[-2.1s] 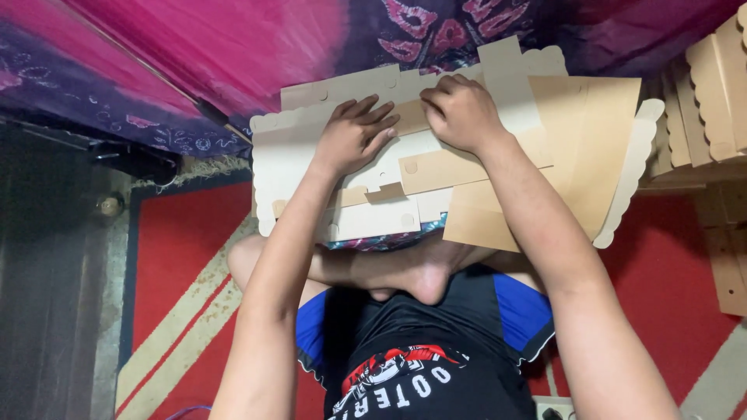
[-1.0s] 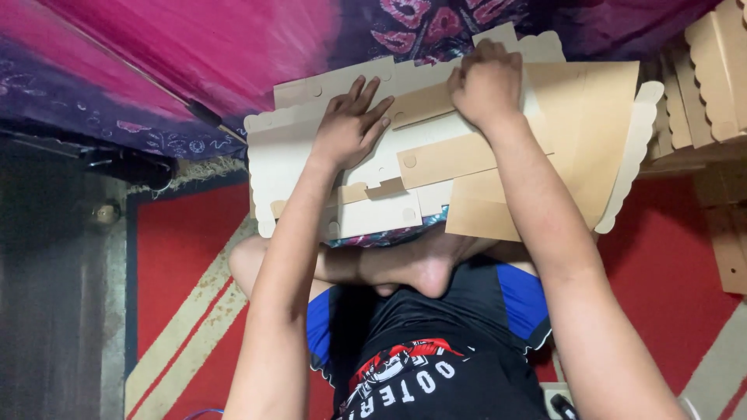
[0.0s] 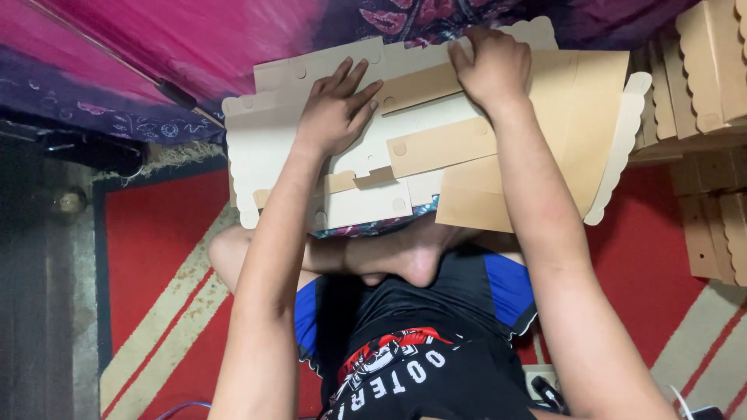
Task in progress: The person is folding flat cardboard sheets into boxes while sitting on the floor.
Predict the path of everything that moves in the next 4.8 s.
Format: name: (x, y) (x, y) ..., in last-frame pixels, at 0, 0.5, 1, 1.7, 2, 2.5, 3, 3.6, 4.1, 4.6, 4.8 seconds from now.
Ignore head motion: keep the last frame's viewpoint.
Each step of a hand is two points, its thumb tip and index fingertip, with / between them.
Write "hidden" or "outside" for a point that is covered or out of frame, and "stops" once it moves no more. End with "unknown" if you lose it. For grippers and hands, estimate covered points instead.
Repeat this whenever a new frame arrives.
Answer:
left hand: (374, 104)/(378, 85) (373, 105)/(378, 83) (373, 104)/(378, 84) (375, 103)/(378, 82) (359, 87)/(347, 44) (357, 88)/(340, 50) (361, 90)/(337, 43) (347, 80)/(336, 49) (352, 84)/(343, 63) (358, 85)/(348, 80) (364, 86)/(351, 94)
right hand: (454, 46)/(470, 33) (408, 82)/(411, 43) (420, 69)/(438, 21) (477, 62)/(465, 13) (456, 55)/(458, 20) (418, 88)/(415, 50) (419, 89)/(415, 56) (418, 89)/(420, 51) stops

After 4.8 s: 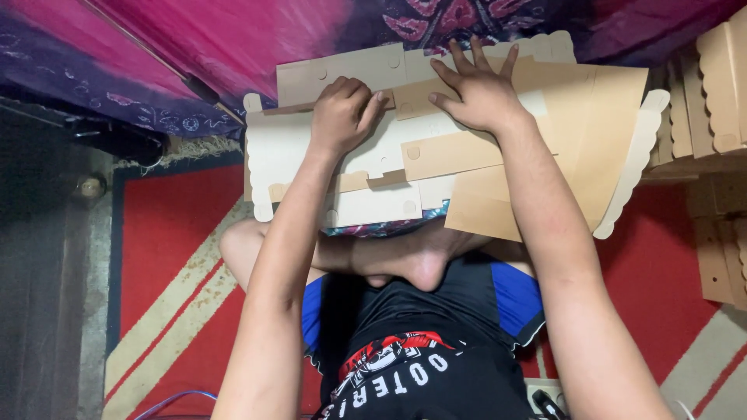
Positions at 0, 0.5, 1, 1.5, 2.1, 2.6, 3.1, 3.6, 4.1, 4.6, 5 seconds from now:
left hand: (381, 92)/(368, 99) (378, 100)/(369, 102) (378, 101)/(371, 99) (376, 100)/(370, 98) (382, 102)/(368, 100) (383, 103)/(367, 101) (376, 93)/(366, 101) (367, 87)/(355, 102) (354, 90)/(350, 95) stops
right hand: (431, 99)/(436, 62) (433, 100)/(436, 62) (432, 99)/(436, 63) (431, 100)/(435, 63) (419, 109)/(409, 88) (399, 115)/(390, 87) (397, 116)/(393, 90) (401, 110)/(394, 89) stops

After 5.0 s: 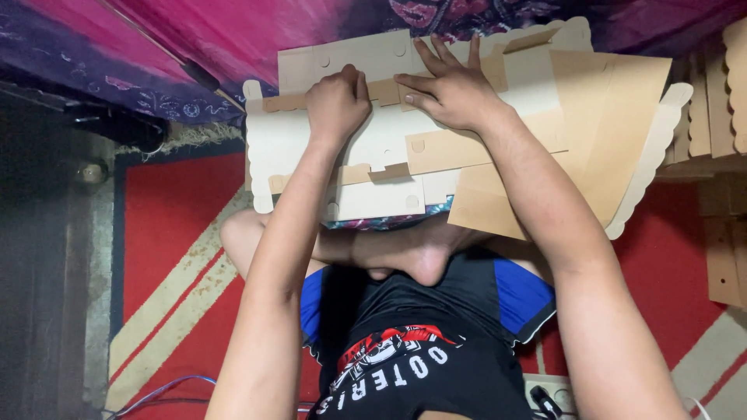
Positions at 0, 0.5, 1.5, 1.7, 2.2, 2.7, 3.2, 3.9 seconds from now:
white and tan scalloped cardboard box blank: (416, 123) (416, 123) (413, 122) (413, 124) (413, 125) (413, 125) (414, 124) (399, 127)
left hand: (356, 80)/(353, 84) (383, 81)/(355, 99) (366, 78)/(355, 88) (360, 82)/(354, 89) (362, 81)/(356, 87) (386, 87)/(354, 101) (380, 81)/(354, 100) (262, 109)/(238, 79)

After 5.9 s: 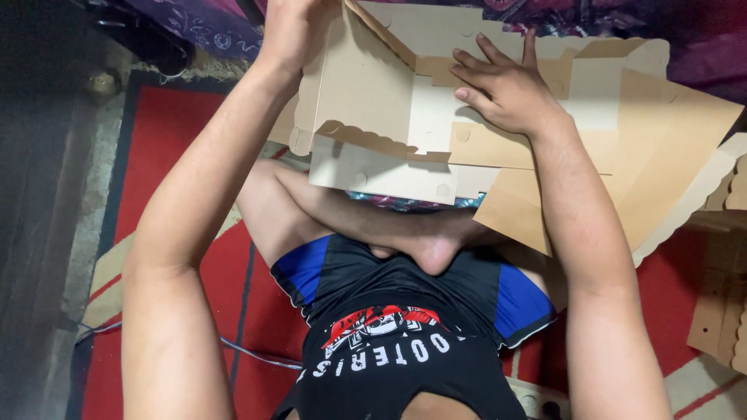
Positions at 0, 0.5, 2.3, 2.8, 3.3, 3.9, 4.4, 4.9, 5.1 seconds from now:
white and tan scalloped cardboard box blank: (449, 111) (450, 106) (432, 116) (432, 119) (429, 120) (434, 119) (444, 117) (430, 123) (427, 125)
right hand: (456, 96)/(454, 71) (453, 131)/(450, 73) (427, 163)/(410, 90) (426, 172)/(412, 101) (427, 174)/(413, 107) (433, 161)/(433, 118) (431, 149)/(411, 110) (414, 180)/(392, 110) (410, 181)/(392, 106)

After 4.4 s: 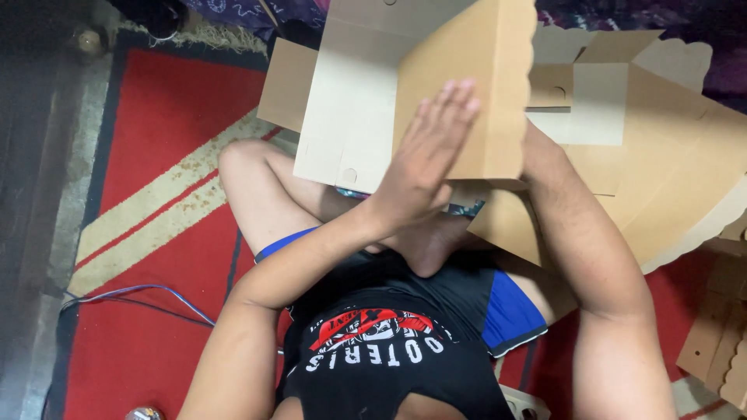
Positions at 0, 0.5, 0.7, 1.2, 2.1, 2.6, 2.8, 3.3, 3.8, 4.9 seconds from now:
white and tan scalloped cardboard box blank: (455, 117) (440, 121) (436, 123) (435, 126) (450, 120) (449, 121) (448, 121) (444, 120) (441, 118) (443, 113)
left hand: (448, 157)/(474, 106) (350, 145)/(380, 125) (321, 143)/(354, 116) (313, 146)/(346, 117) (411, 169)/(427, 98) (406, 177)/(425, 97) (412, 166)/(414, 92) (416, 149)/(404, 112) (417, 160)/(400, 96) (394, 149)/(402, 163)
right hand: (438, 148)/(421, 105) (418, 180)/(401, 104) (414, 180)/(401, 100) (413, 187)/(403, 100) (428, 160)/(423, 105) (430, 169)/(437, 114) (428, 172)/(439, 116) (439, 165)/(430, 98) (432, 169)/(424, 95) (425, 170)/(418, 87)

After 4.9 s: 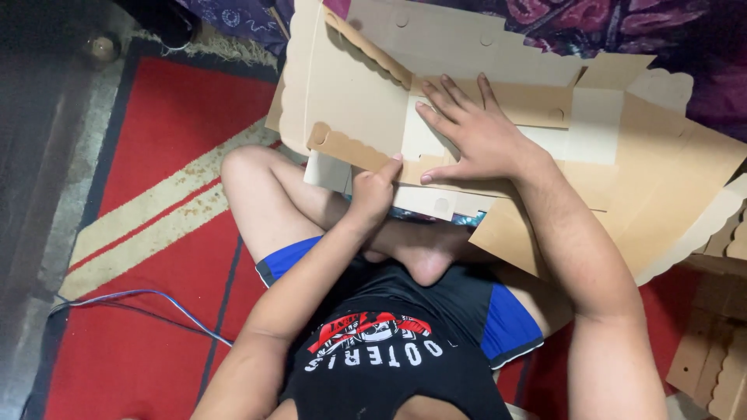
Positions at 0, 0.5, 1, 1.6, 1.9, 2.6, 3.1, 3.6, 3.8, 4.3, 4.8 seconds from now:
white and tan scalloped cardboard box blank: (444, 128) (447, 126) (446, 128) (448, 126) (448, 126) (453, 126) (451, 127) (446, 122) (447, 121) (446, 119) (473, 122)
left hand: (395, 161)/(402, 175) (378, 136)/(394, 131) (345, 124)/(377, 107) (379, 133)/(391, 124) (388, 138)/(399, 126) (418, 170)/(409, 130) (428, 166)/(399, 106) (398, 154)/(408, 168) (395, 155)/(406, 168) (396, 157)/(405, 170) (409, 168)/(425, 140)
right hand: (425, 182)/(420, 102) (427, 180)/(422, 99) (426, 181)/(422, 96) (427, 179)/(428, 81) (428, 177)/(426, 85) (425, 172)/(429, 124) (426, 174)/(430, 135) (428, 165)/(419, 103) (430, 156)/(426, 87) (464, 87)/(482, 46) (514, 67)/(534, 28)

